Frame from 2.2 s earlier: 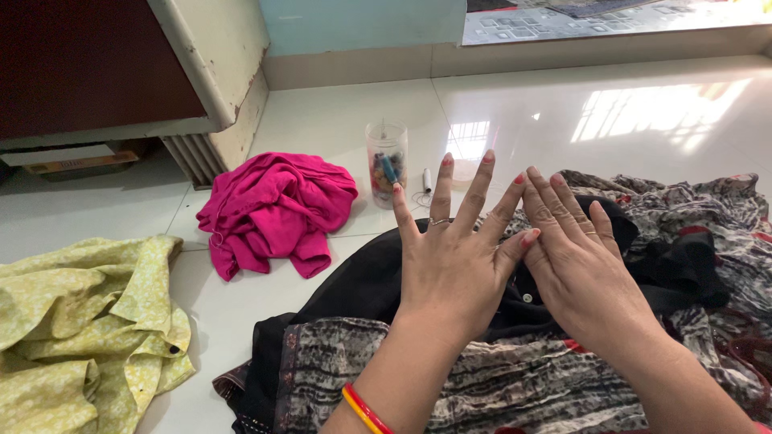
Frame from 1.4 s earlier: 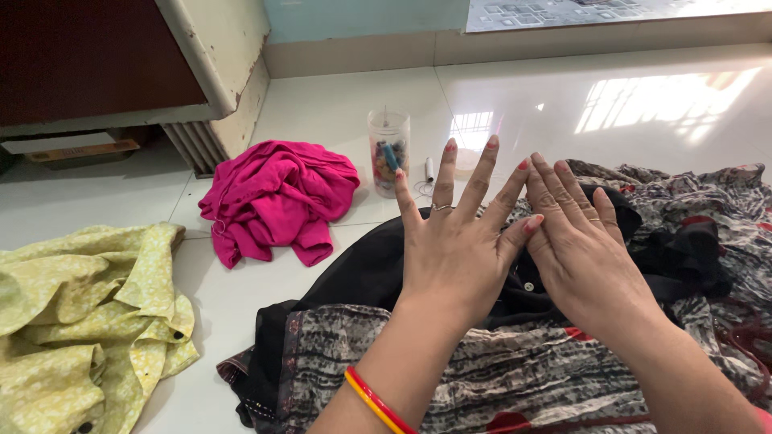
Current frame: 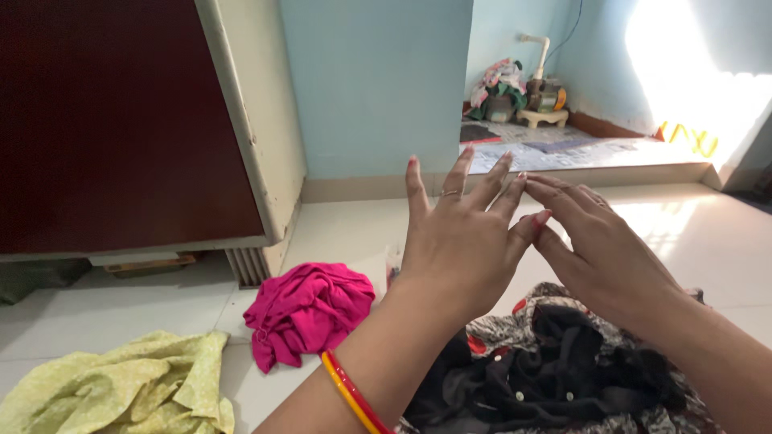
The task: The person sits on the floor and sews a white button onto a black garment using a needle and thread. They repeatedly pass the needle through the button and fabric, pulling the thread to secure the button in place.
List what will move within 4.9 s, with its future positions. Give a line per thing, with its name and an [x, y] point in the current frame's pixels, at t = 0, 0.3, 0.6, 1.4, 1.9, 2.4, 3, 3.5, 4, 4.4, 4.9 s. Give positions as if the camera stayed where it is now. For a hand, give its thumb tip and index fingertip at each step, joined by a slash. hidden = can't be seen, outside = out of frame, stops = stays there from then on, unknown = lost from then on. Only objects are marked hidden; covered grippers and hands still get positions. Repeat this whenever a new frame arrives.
black and patterned garment with white buttons: [531, 380] [531, 380] [531, 380] [537, 386] [561, 375] [548, 381] [557, 385] [538, 383] [536, 386] [536, 383] [541, 369]
left hand: [538, 220]/[517, 176] [491, 223]/[482, 206] [436, 264]/[445, 263] [500, 377]/[486, 375] [548, 381]/[548, 370] [503, 383]/[509, 371] [465, 414]/[458, 405] [455, 370]/[448, 364] [464, 419]/[451, 400] [482, 401]/[473, 404] [445, 335]/[443, 349]
right hand: [534, 227]/[532, 178] [510, 238]/[506, 209] [510, 278]/[501, 248] [560, 386]/[557, 385] [551, 369]/[542, 381] [579, 385]/[557, 359] [574, 397]/[569, 378] [573, 397]/[558, 385] [528, 417]/[538, 410] [526, 408]/[532, 390] [541, 405]/[540, 377]

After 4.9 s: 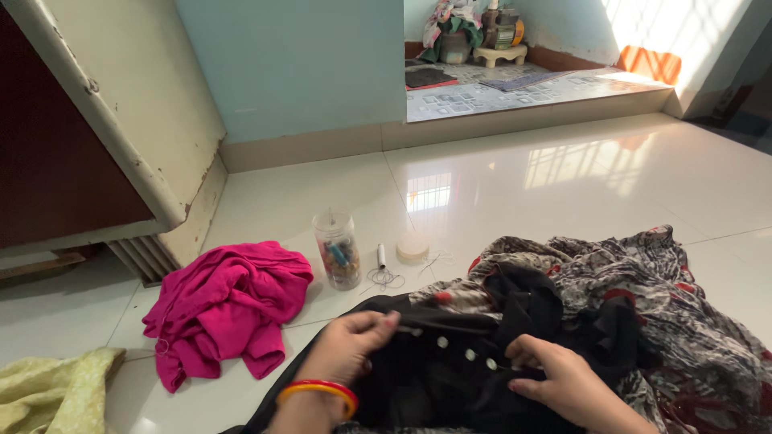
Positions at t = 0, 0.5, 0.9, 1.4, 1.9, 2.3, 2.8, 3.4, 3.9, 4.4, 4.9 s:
black and patterned garment with white buttons: [507, 344] [507, 347] [509, 348] [513, 353] [520, 347] [525, 347] [548, 348] [551, 339] [554, 341] [545, 337] [538, 337]
left hand: [389, 321]/[390, 336] [384, 327]/[379, 318] [454, 368]/[451, 358] [438, 353]/[424, 344] [396, 338]/[389, 335] [428, 349]/[428, 342] [532, 356]/[513, 352] [527, 277]/[515, 288] [504, 314]/[507, 320] [520, 355]/[512, 347] [471, 351]/[485, 335]
right hand: [508, 385]/[505, 352] [532, 359]/[533, 350] [535, 367]/[517, 360] [566, 399]/[563, 381] [616, 349]/[599, 331] [558, 369]/[558, 361] [570, 413]/[574, 396] [550, 380]/[550, 345] [559, 317]/[550, 333] [557, 315]/[547, 321] [545, 339]/[537, 335]

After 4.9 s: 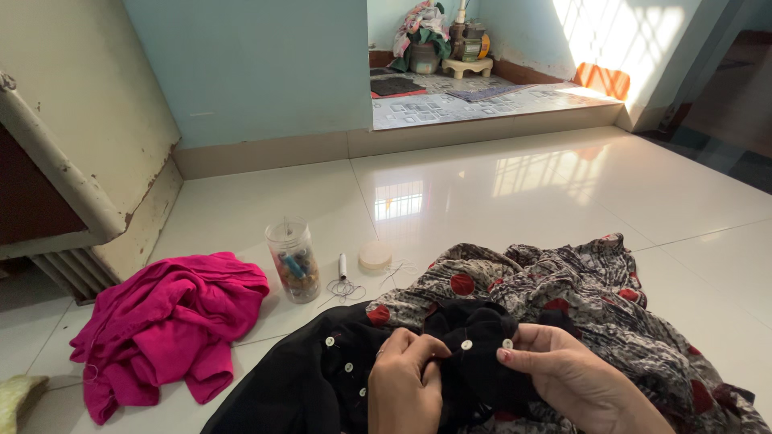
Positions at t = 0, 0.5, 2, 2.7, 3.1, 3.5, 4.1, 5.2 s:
black and patterned garment with white buttons: [497, 350] [498, 351] [489, 347] [490, 349] [487, 346] [490, 347] [495, 348] [477, 327]
left hand: [430, 366]/[445, 349] [424, 385]/[449, 346] [452, 338]/[449, 346] [475, 357]/[459, 353] [478, 365]/[474, 376] [478, 368]/[483, 382] [466, 374]/[462, 363] [308, 305]/[324, 297]
right hand: [504, 351]/[497, 347] [492, 361]/[482, 353] [503, 335]/[491, 307] [484, 351]/[474, 319] [494, 357]/[487, 295] [507, 319]/[513, 286] [596, 294]/[596, 260] [400, 345]/[364, 341]

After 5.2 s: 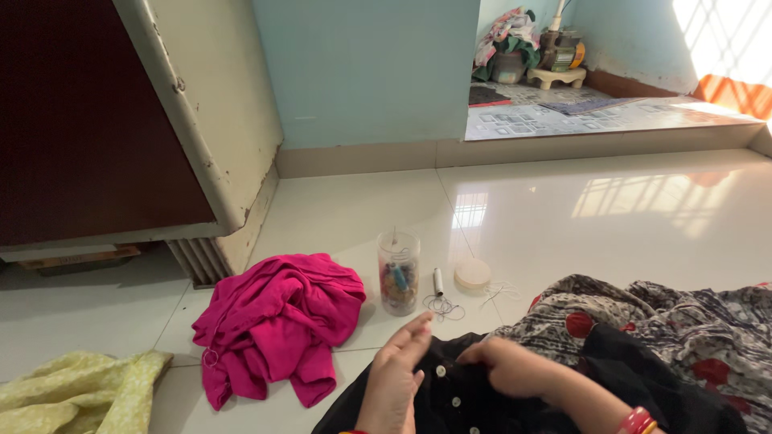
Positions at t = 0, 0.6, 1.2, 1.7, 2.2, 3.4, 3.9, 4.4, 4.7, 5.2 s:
needle with black thread: [443, 307] [443, 307] [443, 307] [443, 307] [443, 311] [499, 305] outside outside outside outside
left hand: [423, 324]/[432, 315] [408, 308]/[426, 296] [401, 306]/[418, 295] [395, 305]/[413, 294] [401, 305]/[413, 295] [470, 310]/[465, 289] [590, 344]/[574, 350] [541, 327]/[513, 320] [521, 300]/[496, 301] outside/[742, 330]
right hand: [497, 376]/[457, 365] [504, 318]/[488, 300] [489, 316]/[489, 313] [486, 310]/[489, 304] [450, 317]/[445, 306] [499, 288]/[499, 292] [768, 290]/[750, 278] outside outside outside

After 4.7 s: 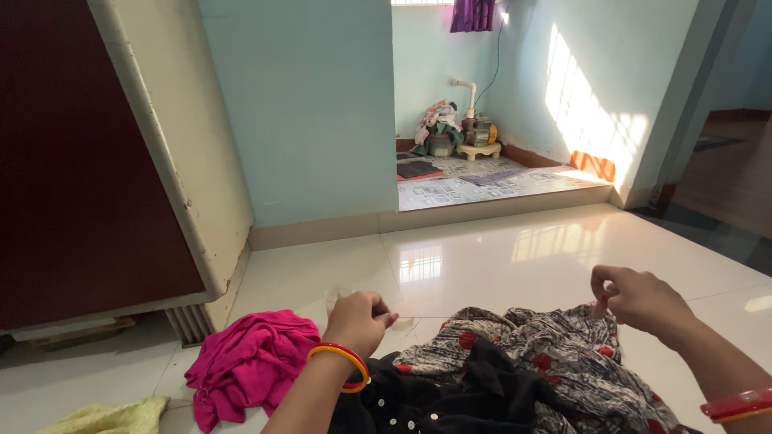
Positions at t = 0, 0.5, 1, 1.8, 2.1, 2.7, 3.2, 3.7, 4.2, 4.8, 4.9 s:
needle with black thread: [495, 313] [510, 315] [552, 326] [540, 322] [533, 322] [525, 355] [525, 327] [523, 342] [532, 335] [523, 335] [521, 334]
left hand: [397, 316]/[387, 318] [501, 314]/[490, 316] [474, 344]/[465, 348] [535, 334]/[528, 324] [519, 330]/[517, 330] [432, 304]/[442, 313] [408, 301]/[413, 301] [488, 323]/[490, 332] [420, 295]/[416, 307] [410, 276]/[408, 286] [408, 273]/[405, 284]
right hand: [618, 306]/[601, 300] [510, 310]/[507, 325] [582, 315]/[581, 326] [534, 335]/[534, 338] [526, 331]/[528, 332] [560, 365]/[555, 369] [557, 333]/[561, 340] [523, 341]/[521, 346] [577, 355]/[580, 363] [565, 359]/[566, 367] [563, 356]/[564, 366]

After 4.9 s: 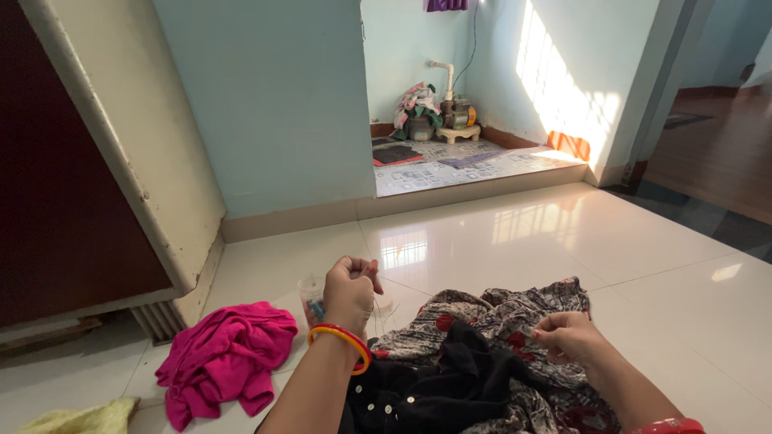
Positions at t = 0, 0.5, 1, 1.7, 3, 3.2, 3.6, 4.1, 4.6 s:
black and patterned garment with white buttons: [473, 369] [473, 369] [473, 369] [473, 369] [461, 389] [457, 389] [458, 390] [458, 383] [464, 367]
needle with black thread: [482, 313] [487, 307] [458, 279] [504, 292] [459, 386] [462, 392] [451, 384] [456, 405] [443, 389]
left hand: [376, 258]/[374, 269] [375, 269]/[379, 269] [456, 279]/[444, 282] [495, 290]/[483, 282] [427, 429]/[419, 422] [427, 429]/[419, 411] [424, 411]/[416, 414] [436, 425]/[428, 419] [421, 397]/[423, 390]
right hand: [532, 332]/[533, 341] [549, 323]/[548, 329] [535, 315]/[529, 285] [527, 292]/[523, 289] [470, 390]/[463, 382] [476, 400]/[466, 390] [452, 381]/[450, 386] [459, 409]/[458, 406] [450, 390]/[445, 390]

